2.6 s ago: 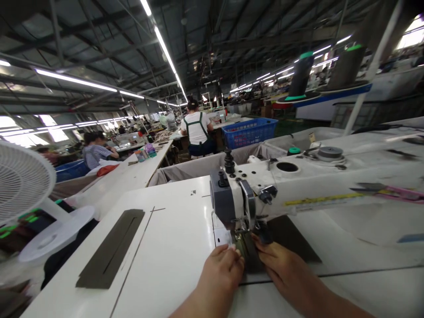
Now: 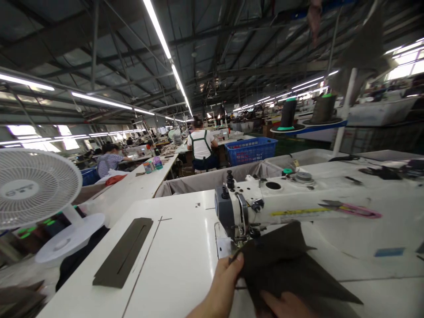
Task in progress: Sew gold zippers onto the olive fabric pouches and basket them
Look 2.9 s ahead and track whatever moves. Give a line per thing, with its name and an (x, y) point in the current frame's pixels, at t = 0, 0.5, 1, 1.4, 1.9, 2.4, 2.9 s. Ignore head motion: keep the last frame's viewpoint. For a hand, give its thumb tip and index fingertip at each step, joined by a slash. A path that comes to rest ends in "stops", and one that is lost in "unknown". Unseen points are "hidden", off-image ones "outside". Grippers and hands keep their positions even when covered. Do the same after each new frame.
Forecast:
olive fabric pouch with gold zipper: (288, 269) (285, 274) (281, 278) (287, 284) (290, 280) (289, 278) (286, 273)

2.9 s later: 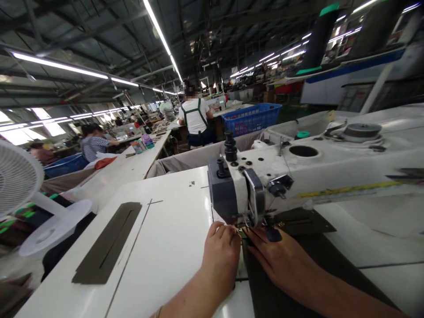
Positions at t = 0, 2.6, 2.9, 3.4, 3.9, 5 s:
olive fabric pouch with gold zipper: (301, 263) (298, 275) (295, 277) (292, 278) (296, 287) (290, 253)
left hand: (240, 233)/(240, 242) (248, 277)/(254, 256) (251, 280)/(254, 264) (245, 266)/(256, 256) (249, 263)/(254, 254) (251, 262)/(252, 259)

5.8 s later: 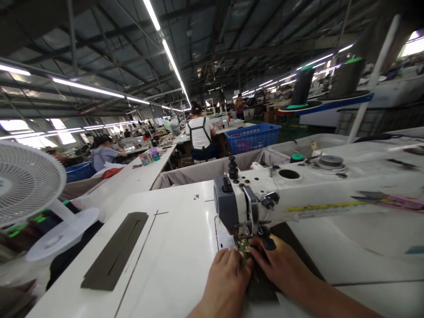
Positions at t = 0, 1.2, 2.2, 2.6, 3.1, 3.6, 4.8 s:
olive fabric pouch with gold zipper: (278, 254) (276, 254) (278, 247) (277, 246) (269, 241) (270, 240) hidden
left hand: (251, 270)/(254, 259) (245, 275)/(253, 264) (246, 265)/(251, 259) (244, 268)/(249, 268) (242, 251)/(243, 255) (242, 250)/(241, 253) unknown

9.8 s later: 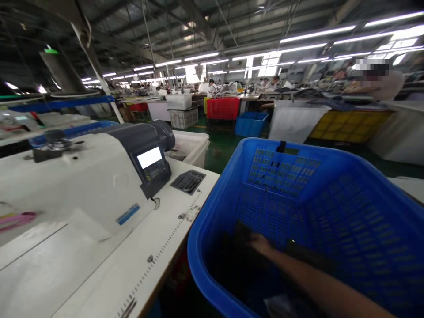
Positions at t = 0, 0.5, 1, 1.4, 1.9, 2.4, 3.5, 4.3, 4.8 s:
olive fabric pouch with gold zipper: (246, 246) (251, 267) hidden hidden hidden hidden outside outside outside
right hand: (240, 229)/(240, 227) (231, 213)/(215, 218) outside outside unknown

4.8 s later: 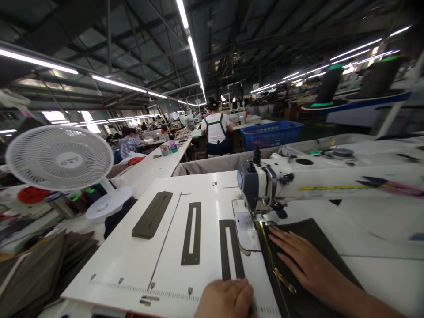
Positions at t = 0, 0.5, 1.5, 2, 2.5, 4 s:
olive fabric pouch with gold zipper: (305, 268) (308, 263) (309, 274) (309, 260) (312, 263) (296, 236)
olive slotted zipper trim strip: (231, 254) (233, 268) (271, 278) (262, 258) (262, 260) (270, 243)
left hand: (246, 291)/(246, 274) (231, 281)/(240, 262) (260, 254)/(268, 243) unknown
right hand: (280, 255)/(267, 237) (277, 257)/(264, 233) (286, 263)/(265, 239) (272, 252)/(258, 230) (277, 254)/(264, 229) (279, 249)/(261, 228)

